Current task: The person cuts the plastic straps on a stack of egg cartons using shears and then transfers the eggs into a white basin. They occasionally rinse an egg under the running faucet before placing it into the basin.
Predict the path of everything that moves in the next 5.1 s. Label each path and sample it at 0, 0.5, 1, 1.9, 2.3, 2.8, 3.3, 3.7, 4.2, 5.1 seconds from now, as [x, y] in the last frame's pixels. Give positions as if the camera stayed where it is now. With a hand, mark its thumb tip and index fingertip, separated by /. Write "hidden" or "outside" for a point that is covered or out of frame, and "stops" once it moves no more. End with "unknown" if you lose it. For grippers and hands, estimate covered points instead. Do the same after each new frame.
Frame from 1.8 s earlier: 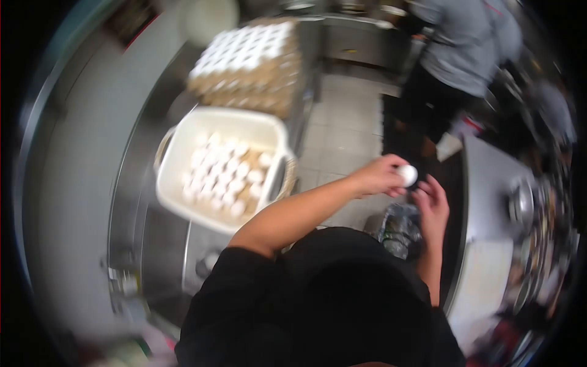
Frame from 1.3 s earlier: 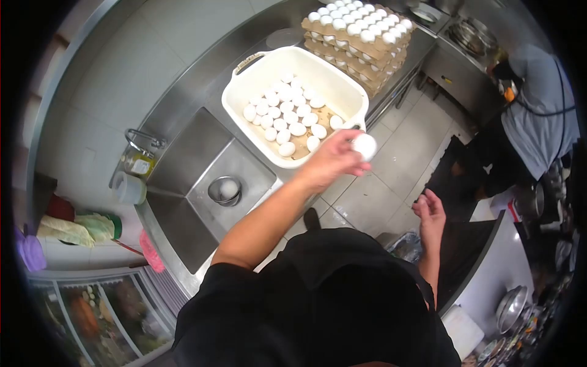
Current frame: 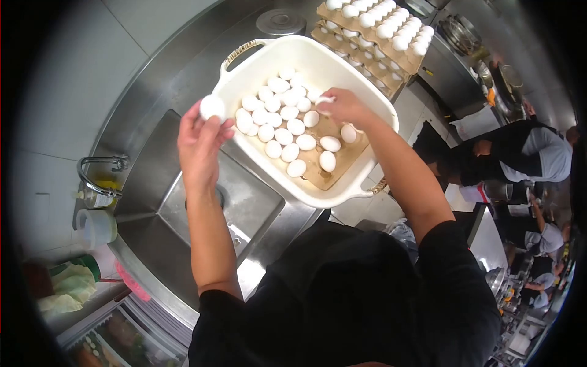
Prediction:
white egg: [213, 108] [311, 92] [335, 100] [343, 93] [354, 99] [329, 96] [187, 150] [171, 166] [170, 127] [192, 87]
white egg: [325, 104] [328, 115] [352, 116] [360, 112] [369, 118] [345, 112] [208, 141] [193, 130] [181, 122] [202, 78]
small steel bowl: [216, 197] [216, 197] [216, 197] [148, 182] [194, 197] [175, 189] [163, 151] [185, 146] [188, 107] [203, 71]
left hand: [217, 116]/[207, 103] [314, 106]/[306, 83] [170, 178]/[162, 179] [132, 175]/[131, 176] [173, 199]/[172, 199] [169, 190]/[169, 181] [151, 172]/[139, 157] [176, 175]/[166, 163] [176, 127]/[172, 129] [130, 157]/[119, 170]
right hand: [319, 110]/[322, 102] [311, 96]/[310, 99] [330, 99]/[325, 98] [332, 95]/[329, 89] [348, 98]/[343, 94] [320, 100]/[316, 91] [205, 158]/[190, 135] [193, 164]/[179, 153] [176, 107]/[174, 88] [342, 86]/[344, 75]

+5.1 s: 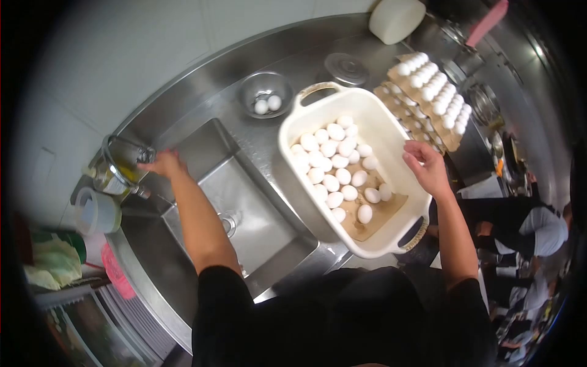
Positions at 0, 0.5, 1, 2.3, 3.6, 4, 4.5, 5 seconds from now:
handful of white eggs: hidden hidden [431, 95] [442, 101] [444, 117] [361, 219] [384, 218] hidden
handful of white eggs: hidden [454, 117] [458, 116] [468, 128] [486, 129] [393, 195] [407, 190] hidden
left hand: [161, 153]/[143, 162] [368, 106]/[360, 80] [436, 101]/[433, 93] [450, 112]/[436, 96] [443, 132]/[442, 111] [366, 228]/[360, 218] [391, 214]/[381, 198] [450, 121]/[450, 106]
right hand: [405, 155]/[408, 145] [452, 120]/[456, 109] [459, 118]/[460, 110] [467, 134]/[470, 127] [482, 124]/[476, 118] [402, 205]/[396, 193] [413, 199]/[400, 179] [472, 112]/[468, 102]

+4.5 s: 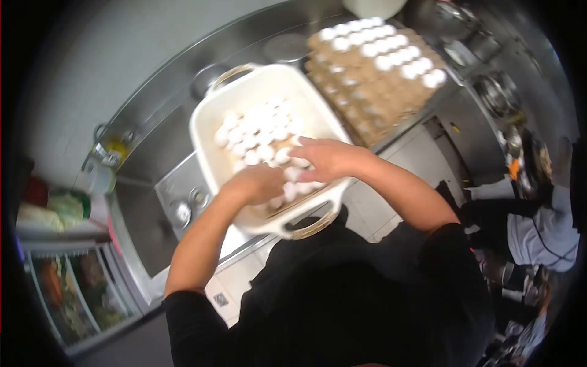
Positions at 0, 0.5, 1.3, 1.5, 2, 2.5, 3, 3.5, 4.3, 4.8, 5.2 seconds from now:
handful of white eggs: hidden [403, 51] [435, 68] [435, 67] [418, 42] [418, 45] [278, 188] [301, 181] hidden hidden hidden
handful of white eggs: hidden [441, 76] [439, 78] [458, 68] [426, 67] [443, 64] [302, 162] [334, 159] hidden hidden hidden
handful of white eggs: hidden hidden hidden hidden hidden hidden hidden hidden [394, 49] [383, 28] [342, 40]
handful of white eggs: hidden hidden hidden hidden hidden hidden [417, 59] [417, 59] [436, 56] [436, 44] [388, 43]
left hand: [283, 191]/[283, 174] [387, 84]/[392, 66] [414, 61]/[403, 51] [422, 80]/[409, 63] [400, 53]/[396, 42] [397, 59]/[382, 43] [284, 195]/[273, 182] [335, 121]/[328, 100] [408, 43]/[396, 37] [395, 27]/[381, 20] [351, 54]/[345, 36]
right hand: [305, 176]/[295, 153] [441, 77]/[436, 66] [436, 83]/[439, 73] [457, 63]/[447, 54] [429, 74]/[421, 63] [436, 78]/[437, 58] [318, 162]/[305, 160] [371, 91]/[364, 69] [432, 43]/[428, 42] [436, 42]/[431, 33] [386, 52]/[393, 37]

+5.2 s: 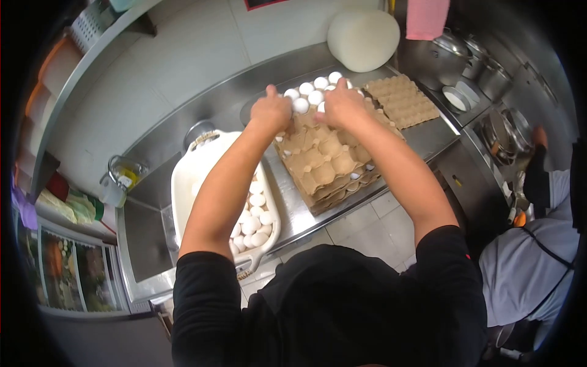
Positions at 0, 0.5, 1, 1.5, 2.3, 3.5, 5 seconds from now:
handful of white eggs: [280, 110] [235, 150] [219, 239] hidden hidden hidden hidden
handful of white eggs: [327, 106] [313, 100] [241, 237] hidden hidden hidden hidden
handful of white eggs: hidden [276, 103] [276, 103] [276, 103] [301, 101] [221, 156] hidden
handful of white eggs: hidden hidden [321, 106] [338, 99] [342, 100] [278, 113] hidden
left hand: [286, 124]/[285, 105] [236, 161]/[232, 144] [219, 246]/[222, 228] [265, 127]/[261, 107] [307, 117]/[302, 95] [228, 165]/[220, 152] [275, 72]/[272, 71]
right hand: [320, 118]/[334, 98] [299, 112]/[313, 98] [241, 248]/[240, 234] [335, 93]/[338, 81] [346, 104]/[339, 95] [289, 128]/[276, 109] [362, 59]/[359, 62]

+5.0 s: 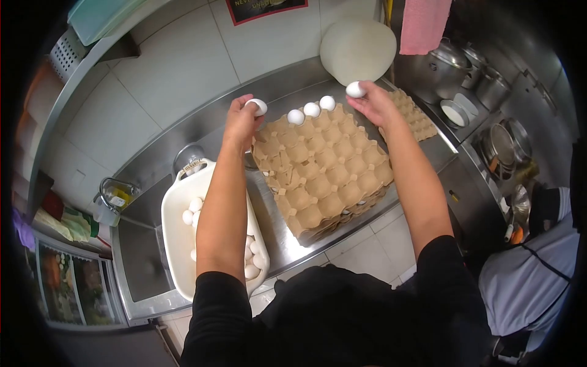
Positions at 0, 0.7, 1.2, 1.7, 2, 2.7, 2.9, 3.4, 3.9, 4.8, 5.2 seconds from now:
brown cardboard egg tray: [321, 170] [321, 170] [321, 170] [321, 170] [321, 170] [334, 154] [367, 111] [401, 101] [402, 123] [410, 119] [406, 132]
handful of white eggs: [256, 107] [282, 100] [285, 104] [201, 231] [201, 237] hidden hidden hidden hidden hidden hidden
handful of white eggs: [356, 90] [336, 88] [337, 89] [222, 236] [227, 242] hidden hidden hidden hidden hidden hidden
left hand: [259, 101]/[257, 99] [296, 104]/[292, 92] [291, 119]/[278, 101] [206, 236]/[198, 225] [205, 248]/[197, 229] [299, 181]/[283, 154] [353, 126]/[335, 103] [401, 120]/[389, 109] [399, 125]/[392, 124] [393, 107]/[385, 98] [392, 134]/[385, 128]
right hand: [356, 82]/[352, 84] [333, 87]/[328, 77] [331, 84]/[327, 73] [232, 243]/[224, 233] [236, 252]/[228, 240] [380, 134]/[385, 124] [419, 103]/[419, 95] [426, 97]/[431, 91] [426, 119]/[432, 111] [442, 112]/[437, 104] [432, 124]/[435, 117]

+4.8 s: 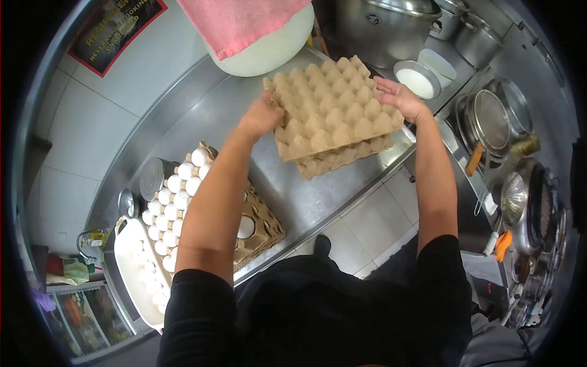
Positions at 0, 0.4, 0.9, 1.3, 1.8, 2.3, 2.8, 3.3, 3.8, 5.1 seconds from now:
brown cardboard egg tray: [332, 108] [336, 122] [328, 133] [320, 134] stops
handful of white eggs: hidden hidden hidden [167, 286] [170, 288] [181, 279] [167, 271] [153, 284] [158, 300] hidden
handful of white eggs: hidden hidden [242, 228] [242, 228] [245, 211] [225, 242] [220, 237] [193, 256] [167, 303] hidden
white egg: hidden hidden hidden hidden hidden hidden hidden hidden [169, 267] [202, 238]
left hand: [284, 111]/[278, 96] [301, 140]/[294, 130] [282, 147]/[277, 125] [177, 295]/[160, 271] [176, 292]/[162, 284] [187, 287]/[176, 275] [184, 282]/[175, 268] [163, 295]/[150, 280] [160, 303]/[152, 295] [151, 265]/[151, 261]
right hand: [377, 96]/[374, 79] [370, 110]/[377, 96] [319, 157]/[333, 122] [249, 244]/[226, 215] [240, 224]/[236, 213] [230, 259]/[212, 246] [214, 259]/[194, 242] [195, 276]/[177, 259] [170, 312]/[161, 306] [209, 222]/[205, 205]

